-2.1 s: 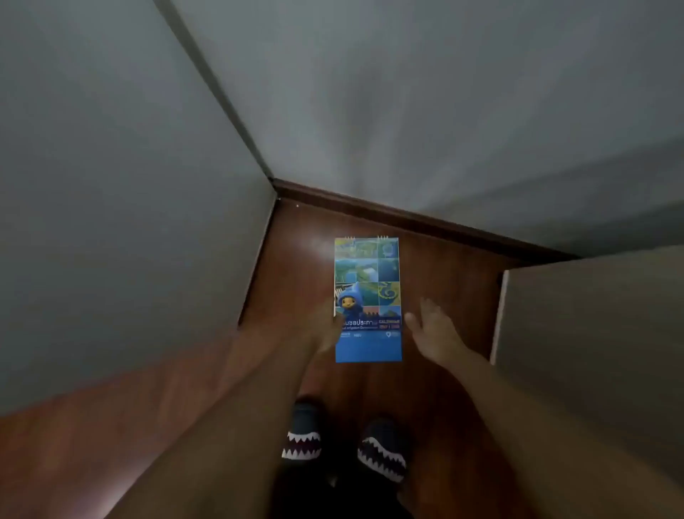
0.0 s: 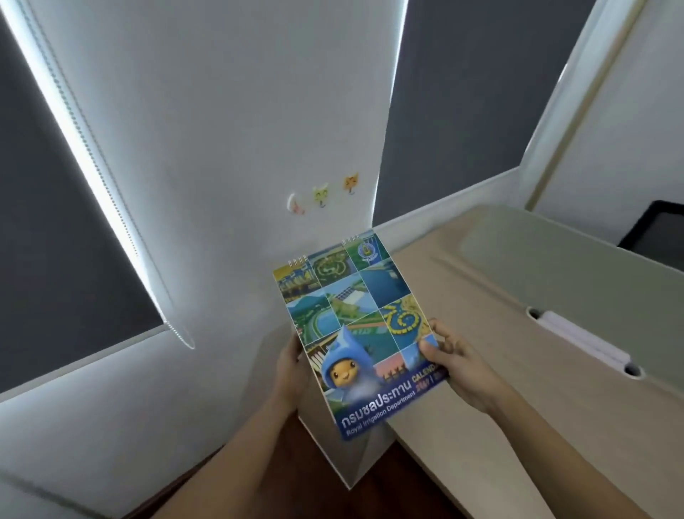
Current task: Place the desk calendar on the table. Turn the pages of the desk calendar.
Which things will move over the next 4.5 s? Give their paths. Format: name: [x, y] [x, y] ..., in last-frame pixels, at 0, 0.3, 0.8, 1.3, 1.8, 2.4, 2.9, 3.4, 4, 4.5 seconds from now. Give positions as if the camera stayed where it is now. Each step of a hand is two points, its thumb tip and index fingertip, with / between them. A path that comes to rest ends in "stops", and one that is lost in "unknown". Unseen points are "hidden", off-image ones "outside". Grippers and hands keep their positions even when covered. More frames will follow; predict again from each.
blue spiral-bound desk calendar: [359, 332] [507, 299] [628, 405] [623, 411] [621, 413] [640, 426] [636, 413] [638, 420] [656, 409] [646, 414]
left hand: [309, 346]/[314, 331] [468, 303]/[478, 301] [591, 385]/[589, 383] [571, 408]/[557, 380] [561, 408]/[549, 383] [570, 414]/[566, 403] [585, 408]/[572, 377] [586, 402]/[575, 388] [591, 360]/[618, 374] [586, 377]/[584, 371]
right hand: [414, 341]/[412, 336] [561, 335]/[558, 331] [675, 474]/[676, 438] [671, 482]/[673, 456] [675, 485]/[673, 468] outside outside outside outside outside

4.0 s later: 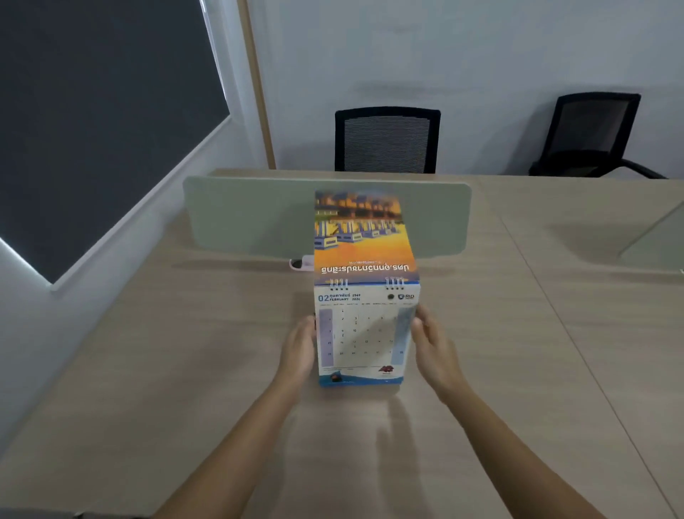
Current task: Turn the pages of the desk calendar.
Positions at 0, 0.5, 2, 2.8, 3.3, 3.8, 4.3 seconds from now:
left hand: [311, 319]/[329, 322] [316, 335]/[320, 323] [320, 331]/[327, 322] [318, 330]/[328, 334] [278, 254]/[313, 270] [327, 320]/[328, 306] [332, 313]/[343, 299]
right hand: [416, 317]/[409, 299] [416, 333]/[411, 317] [420, 329]/[407, 321] [422, 332]/[405, 329] [435, 257]/[408, 263] [417, 298]/[407, 286] [421, 333]/[414, 323]

